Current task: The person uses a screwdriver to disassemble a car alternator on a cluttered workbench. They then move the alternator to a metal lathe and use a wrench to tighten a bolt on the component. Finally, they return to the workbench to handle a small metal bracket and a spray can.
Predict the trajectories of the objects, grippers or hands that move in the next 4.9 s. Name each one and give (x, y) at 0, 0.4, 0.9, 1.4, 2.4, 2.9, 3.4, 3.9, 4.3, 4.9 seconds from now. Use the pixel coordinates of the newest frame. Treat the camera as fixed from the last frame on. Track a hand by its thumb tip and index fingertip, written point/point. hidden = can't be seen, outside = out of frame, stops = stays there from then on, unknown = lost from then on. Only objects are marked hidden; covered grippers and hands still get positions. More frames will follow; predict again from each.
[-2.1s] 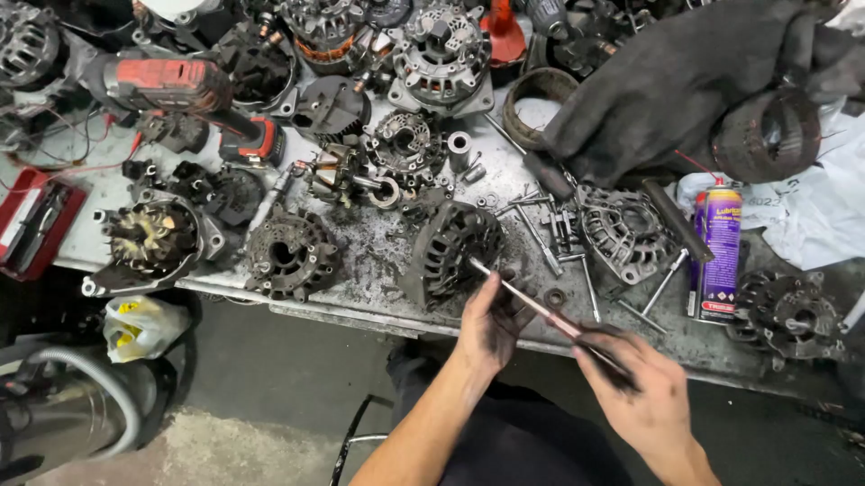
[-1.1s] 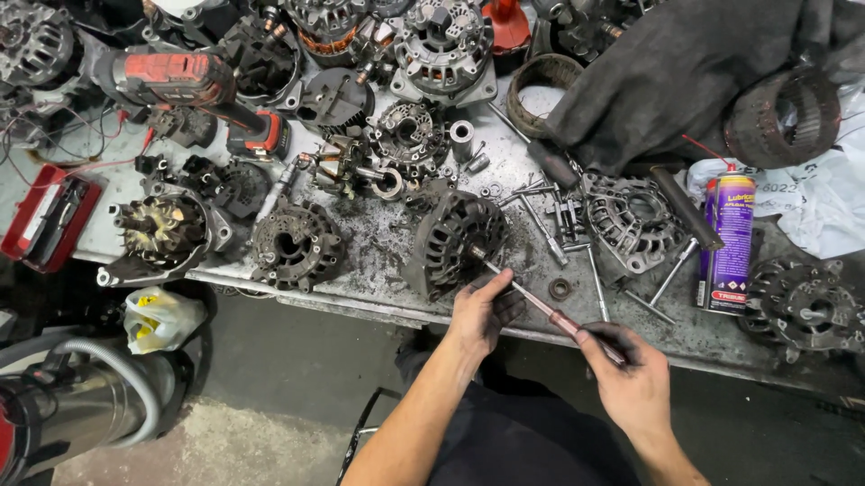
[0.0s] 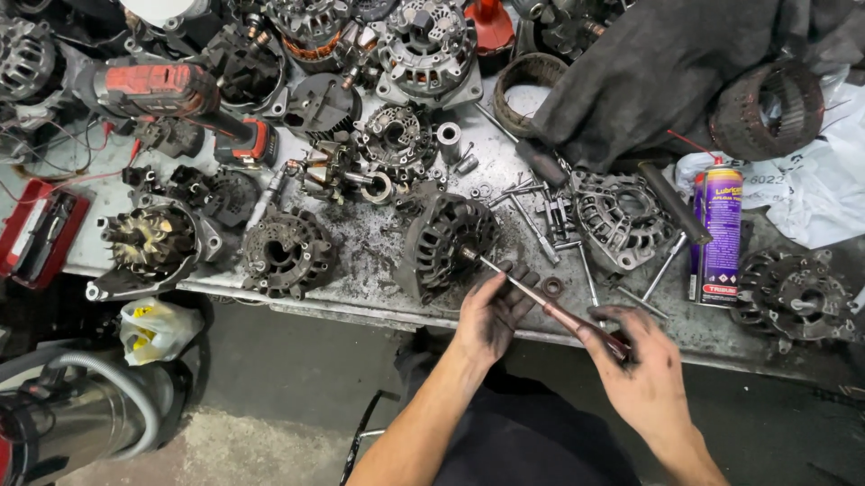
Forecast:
long screwdriver with reddish-brown handle: (551, 308) (556, 314) (553, 313) (544, 316) (564, 374) (581, 385) (610, 386) (596, 402) (595, 408) (603, 419)
dark alternator housing with rotor: (447, 244) (447, 244) (447, 244) (447, 244) (446, 256) (472, 278) (482, 281) (481, 281) (479, 280) (458, 234)
left hand: (499, 278)/(507, 269) (505, 283)/(509, 280) (501, 276)/(510, 271) (496, 270)/(519, 268) (433, 262)/(450, 214) (442, 279)/(448, 271) (468, 317)/(489, 236) (480, 322)/(479, 240) (468, 250)/(470, 235) (444, 182)/(456, 176)
right hand: (583, 338)/(592, 313) (587, 342)/(587, 331) (589, 337)/(592, 322) (569, 354)/(572, 328) (578, 417)/(580, 396) (586, 422)/(591, 401) (614, 423)/(621, 400) (604, 442)/(608, 415) (604, 452)/(607, 421) (615, 463)/(615, 434)

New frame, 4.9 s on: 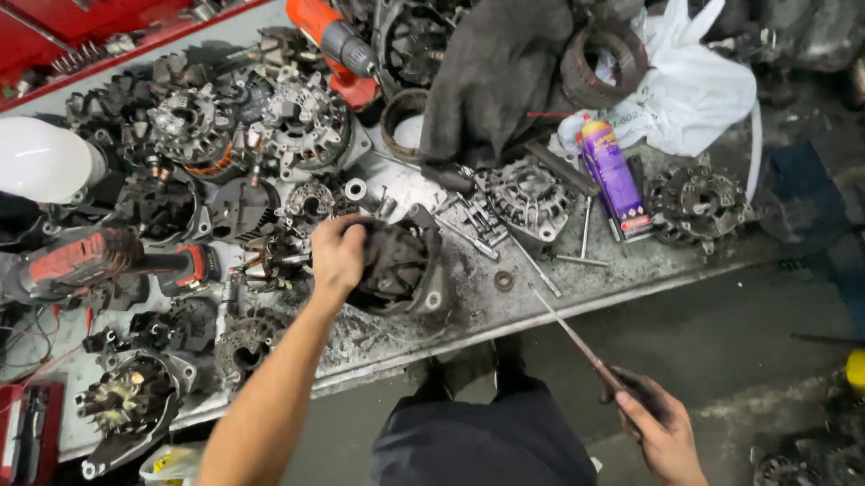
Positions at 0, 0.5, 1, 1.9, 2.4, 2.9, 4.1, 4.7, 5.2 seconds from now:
long screwdriver with reddish-brown handle: (599, 366) (555, 346) (555, 373) (516, 369) (514, 359) (512, 372) (500, 373) (500, 373) (509, 363)
dark alternator housing with rotor: (397, 266) (388, 293) (395, 309) (384, 310) (386, 333) (369, 320) (355, 324) (351, 327) (341, 326)
left hand: (358, 230)/(369, 218) (319, 268)/(343, 266) (326, 286)/(341, 282) (331, 314)/(335, 310) (330, 324)/(330, 322) (332, 324)/(328, 326) (319, 323)/(313, 331) (313, 319)/(311, 325) (301, 304)/(323, 294)
right hand: (624, 401)/(615, 374) (587, 393)/(577, 356) (588, 417)/(586, 374) (556, 406)/(542, 370) (553, 397)/(541, 362) (548, 403)/(534, 370) (537, 404)/(523, 375) (537, 403)/(523, 373) (547, 395)/(531, 368)

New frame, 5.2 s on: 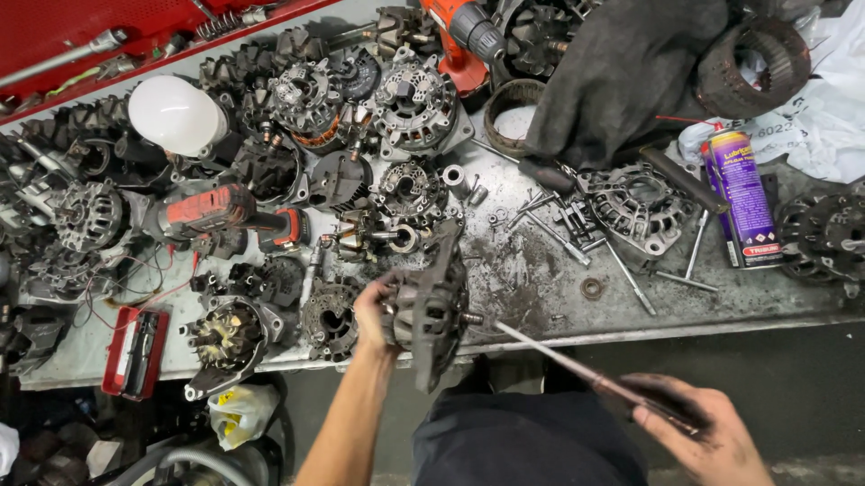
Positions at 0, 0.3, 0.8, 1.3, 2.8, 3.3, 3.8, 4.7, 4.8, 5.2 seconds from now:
long screwdriver with reddish-brown handle: (599, 379) (621, 373) (625, 342) (636, 329) (592, 341) (515, 322) (476, 336) (564, 377) (579, 375) (708, 342)
dark alternator housing with rotor: (430, 308) (430, 284) (417, 269) (424, 373) (432, 377) (417, 389) (417, 391) (444, 355) (460, 339) (511, 296)
left hand: (394, 280)/(413, 274) (393, 255)/(406, 236) (372, 248)/(384, 240) (373, 361)/(387, 339) (379, 359)/(394, 352) (366, 356)/(390, 348) (367, 354)/(391, 345) (405, 313)/(430, 308) (427, 297)/(442, 287) (489, 265)/(501, 253)
right hand: (640, 422)/(623, 390) (655, 415)/(645, 380) (647, 383)/(645, 351) (652, 354)/(656, 333) (615, 373)/(624, 352) (515, 359)/(534, 332) (485, 366)/(504, 341) (571, 413)/(587, 389) (585, 417)/(600, 391) (707, 393)/(729, 376)

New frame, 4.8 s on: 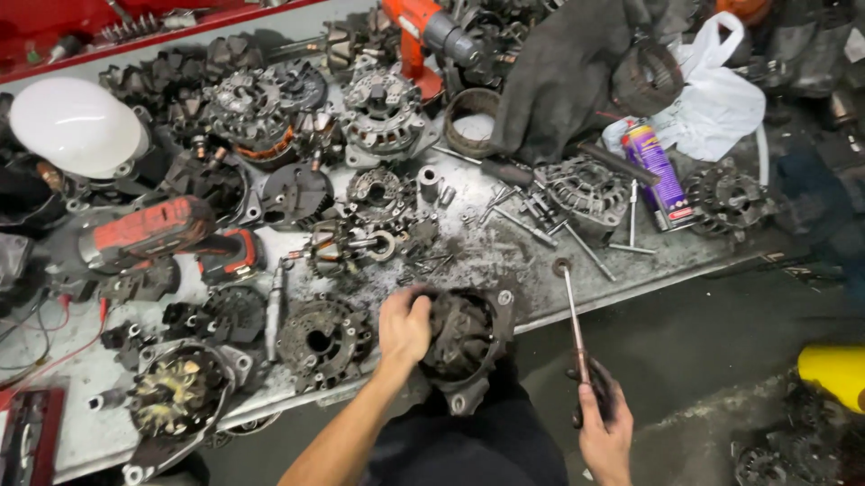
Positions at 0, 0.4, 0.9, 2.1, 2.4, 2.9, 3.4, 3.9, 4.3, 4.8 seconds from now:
long screwdriver with reddish-brown handle: (580, 348) (660, 305) (708, 184) (680, 149) (681, 146) (682, 154) stops
dark alternator housing with rotor: (462, 340) (504, 289) (514, 274) (506, 270) stops
left hand: (423, 303)/(432, 293) (480, 262)/(484, 252) (505, 248)/(493, 245) (474, 333)/(459, 322) (454, 354)/(439, 341) (434, 369)/(423, 352) (423, 379)/(413, 358) (416, 385)/(407, 367) stops
right hand: (584, 391)/(590, 364) (666, 348)/(676, 331) (716, 216)/(726, 197) (673, 175)/(689, 173) (674, 178)/(703, 170) (560, 249)/(561, 220) (520, 264)/(504, 233) (513, 266)/(506, 235) (504, 264)/(512, 237) (501, 259)/(520, 235)

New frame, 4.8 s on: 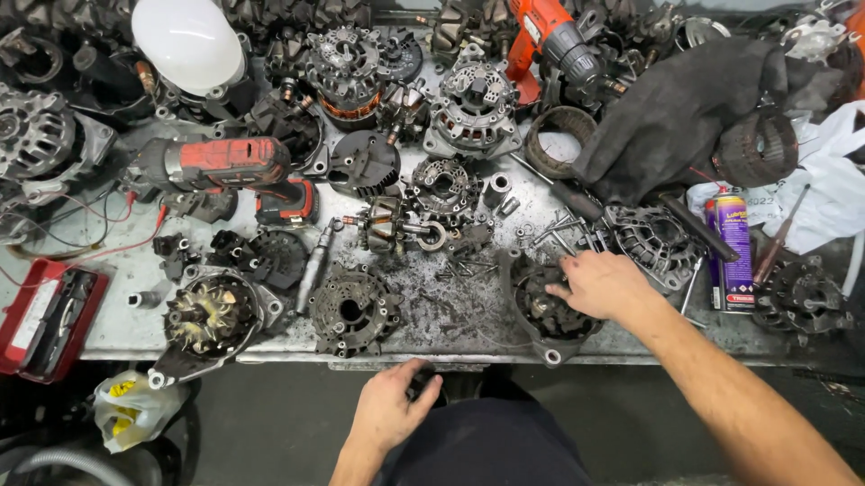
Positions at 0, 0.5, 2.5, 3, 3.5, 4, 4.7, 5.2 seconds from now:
dark alternator housing with rotor: (553, 301) (553, 301) outside outside outside outside outside outside
steel vise handle bar: hidden hidden (862, 460) (862, 460) (862, 460) (862, 460) outside outside
right hand: (551, 288)/(577, 270) (582, 275)/(588, 254) outside outside outside outside outside outside

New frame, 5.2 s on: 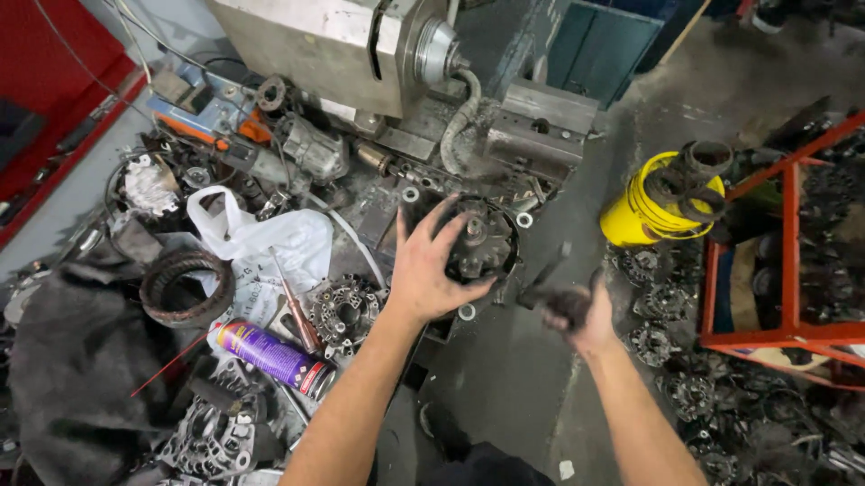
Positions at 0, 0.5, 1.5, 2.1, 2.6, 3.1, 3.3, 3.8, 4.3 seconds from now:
dark alternator housing with rotor: (473, 244) (472, 244) (473, 242) (476, 241) (476, 237) (475, 234) (472, 234) (473, 242) (472, 273)
steel vise handle bar: (543, 275) (529, 300) (502, 346) (523, 324) (526, 314) (543, 248) (542, 248) (543, 259) (532, 280)
left hand: (491, 285)/(474, 213) (490, 280)/(472, 212) (493, 278)/(470, 210) (491, 278)/(471, 211) (494, 274)/(475, 205) (494, 275)/(476, 201) (485, 263)/(459, 200) (500, 217)/(476, 198) (459, 243)/(461, 229)
right hand: (602, 272)/(539, 291) (527, 271)/(520, 286) (534, 350)/(522, 367) (557, 306)/(522, 331) (526, 332)/(549, 323) (554, 213)/(564, 225) (548, 212)/(590, 187) (555, 226)/(566, 228) (540, 258)/(545, 255)

